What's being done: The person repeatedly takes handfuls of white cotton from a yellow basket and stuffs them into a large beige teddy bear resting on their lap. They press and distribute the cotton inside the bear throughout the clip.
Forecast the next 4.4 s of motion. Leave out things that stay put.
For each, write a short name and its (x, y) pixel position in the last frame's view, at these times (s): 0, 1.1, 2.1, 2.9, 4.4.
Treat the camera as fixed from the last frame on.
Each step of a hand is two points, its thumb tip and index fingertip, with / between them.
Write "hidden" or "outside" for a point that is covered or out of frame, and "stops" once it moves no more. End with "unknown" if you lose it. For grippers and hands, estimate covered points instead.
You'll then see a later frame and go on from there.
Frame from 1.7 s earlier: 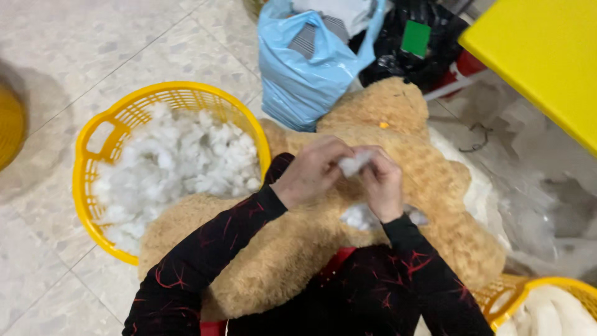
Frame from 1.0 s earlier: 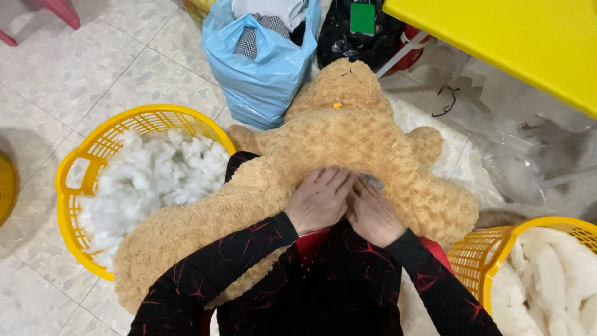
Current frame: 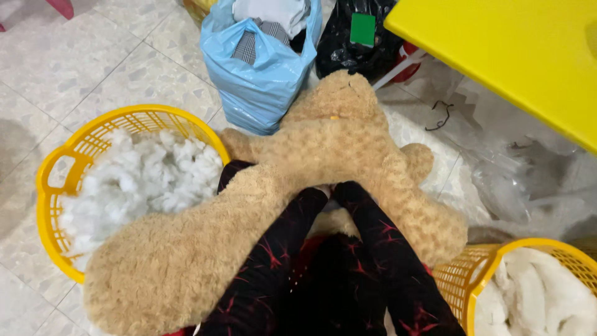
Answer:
left hand: (312, 195)/(310, 190) (324, 216)/(321, 220) (300, 214)/(304, 196) (205, 134)/(203, 117) (192, 176)/(182, 159)
right hand: (333, 195)/(331, 179) (331, 201)/(326, 190) (293, 197)/(283, 185) (277, 208)/(253, 186) (219, 155)/(219, 156)

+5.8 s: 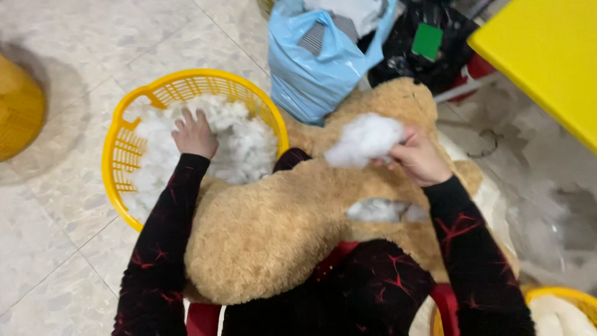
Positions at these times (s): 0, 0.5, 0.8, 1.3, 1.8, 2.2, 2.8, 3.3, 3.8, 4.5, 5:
large beige teddy bear: (373, 182) (369, 173) (369, 167) (372, 168) (374, 174) (377, 177) (373, 174) stops
handful of white cotton: (366, 140) (388, 208) (408, 206) (402, 206) hidden hidden hidden hidden hidden hidden hidden
large white cotton clump: hidden hidden hidden hidden hidden hidden hidden (219, 135) (215, 135) (202, 128) (416, 186)
left hand: (211, 137)/(198, 112) (366, 194)/(374, 184) (363, 198)/(379, 188) (370, 221)/(381, 211) (377, 207)/(376, 167) (370, 169)/(365, 138) (197, 83)/(169, 67) (210, 143)/(201, 135) (198, 125)/(188, 128) (172, 110)/(168, 107) (414, 164)/(419, 152)
right hand: (387, 148)/(377, 141) (401, 232)/(399, 209) (373, 217)/(380, 213) (423, 223)/(427, 215) (485, 247)/(506, 250) (454, 218)/(452, 198) (229, 133)/(233, 124) (227, 139)/(234, 114) (223, 146)/(223, 124) (232, 126)/(248, 91) (466, 153)/(490, 114)

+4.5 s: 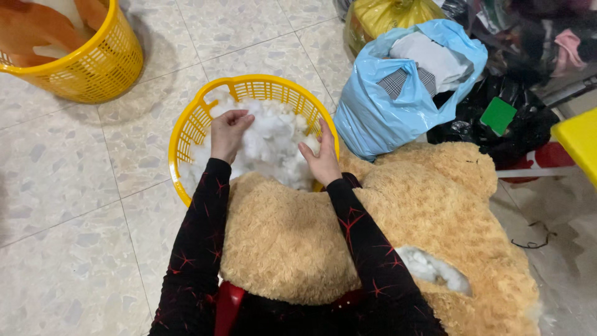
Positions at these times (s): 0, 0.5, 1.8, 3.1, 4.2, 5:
large beige teddy bear: (420, 233) (420, 233) (422, 223) (416, 221) (421, 229) (421, 229)
large white cotton clump: (272, 140) (489, 270) (448, 275) (417, 255) hidden hidden
left hand: (252, 117)/(249, 113) (492, 246)/(500, 236) (421, 275)/(442, 263) (390, 199)/(394, 191) (278, 131)/(271, 116) (256, 101)/(258, 95)
right hand: (300, 147)/(324, 120) (549, 252)/(587, 222) (444, 303)/(461, 276) (429, 276)/(438, 259) (304, 149)/(307, 140) (324, 141)/(331, 130)

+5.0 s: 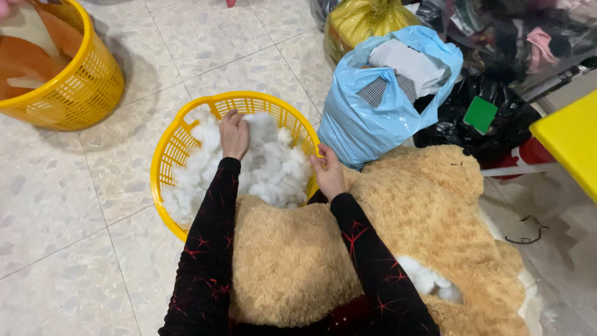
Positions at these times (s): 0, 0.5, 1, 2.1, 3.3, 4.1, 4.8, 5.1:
handful of white cotton: (258, 129) (292, 129) (462, 299) (436, 278) (433, 277) hidden hidden hidden
left hand: (240, 121)/(242, 114) (270, 124)/(280, 121) (441, 285)/(454, 281) (443, 293)/(452, 265) (395, 316)/(409, 292) (306, 125)/(303, 123) (269, 158)/(268, 157) (255, 144)/(259, 136)
right hand: (311, 158)/(318, 146) (333, 176)/(351, 148) (483, 308)/(482, 298) (455, 317)/(448, 293) (434, 328)/(441, 300) (342, 176)/(350, 160) (310, 167)/(323, 146) (306, 169)/(318, 147)

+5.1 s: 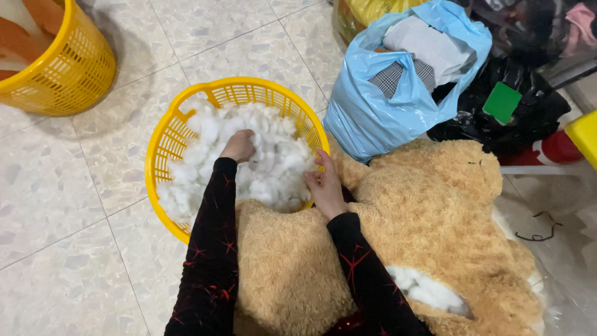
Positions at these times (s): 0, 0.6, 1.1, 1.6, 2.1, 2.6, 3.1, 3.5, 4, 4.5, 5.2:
large beige teddy bear: (410, 247) (410, 247) (410, 247) (424, 248) (428, 258) (425, 254) (425, 254) (425, 254) (425, 254) (425, 254) (421, 250)
handful of white cotton: (261, 147) (374, 240) (463, 321) (429, 292) (444, 311) hidden hidden hidden hidden hidden hidden
handful of white cotton: hidden hidden hidden hidden hidden hidden (300, 156) (290, 130) (354, 184) (469, 296) (423, 292)
left hand: (250, 145)/(255, 135) (385, 231)/(392, 208) (436, 325)/(462, 304) (395, 333)/(412, 294) outside/(418, 310) (304, 138)/(302, 136) (295, 165)/(288, 157) (288, 139)/(291, 124) (347, 183)/(359, 164) (424, 301)/(429, 292) (395, 306)/(395, 279)
right hand: (305, 176)/(317, 152) (383, 231)/(387, 216) outside/(489, 324) outside/(441, 302) outside/(458, 335) (335, 162)/(336, 159) (324, 160)/(325, 160) (326, 157)/(332, 147) (387, 187)/(346, 166) (492, 303)/(498, 283) (441, 323)/(438, 297)

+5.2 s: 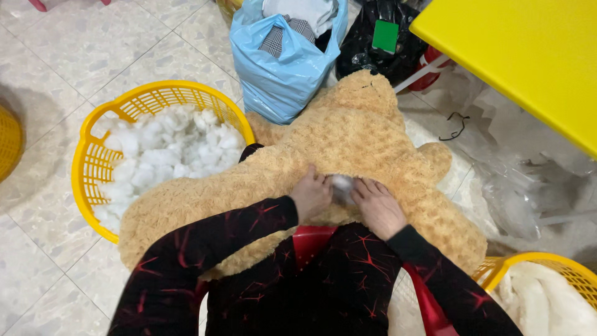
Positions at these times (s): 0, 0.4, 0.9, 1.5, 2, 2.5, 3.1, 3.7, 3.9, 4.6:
handful of white cotton: hidden hidden hidden hidden (209, 117) (350, 182) (352, 183) hidden hidden hidden
small white cotton tuft: hidden hidden hidden hidden hidden hidden hidden hidden (224, 125) (276, 107)
left hand: (323, 205)/(320, 186) (317, 210)/(316, 195) (182, 110)/(184, 109) (154, 145)/(153, 142) (199, 128)/(201, 112) (339, 213)/(340, 200) (322, 207)/(329, 190) (224, 125)/(223, 121) (231, 138)/(233, 132) (271, 108)/(276, 95)
right hand: (363, 204)/(355, 187) (347, 199)/(349, 182) (224, 125)/(219, 120) (198, 150)/(198, 146) (220, 123)/(215, 89) (356, 213)/(354, 197) (346, 212)/(349, 193) (207, 142)/(207, 141) (208, 142)/(208, 140) (285, 115)/(287, 101)

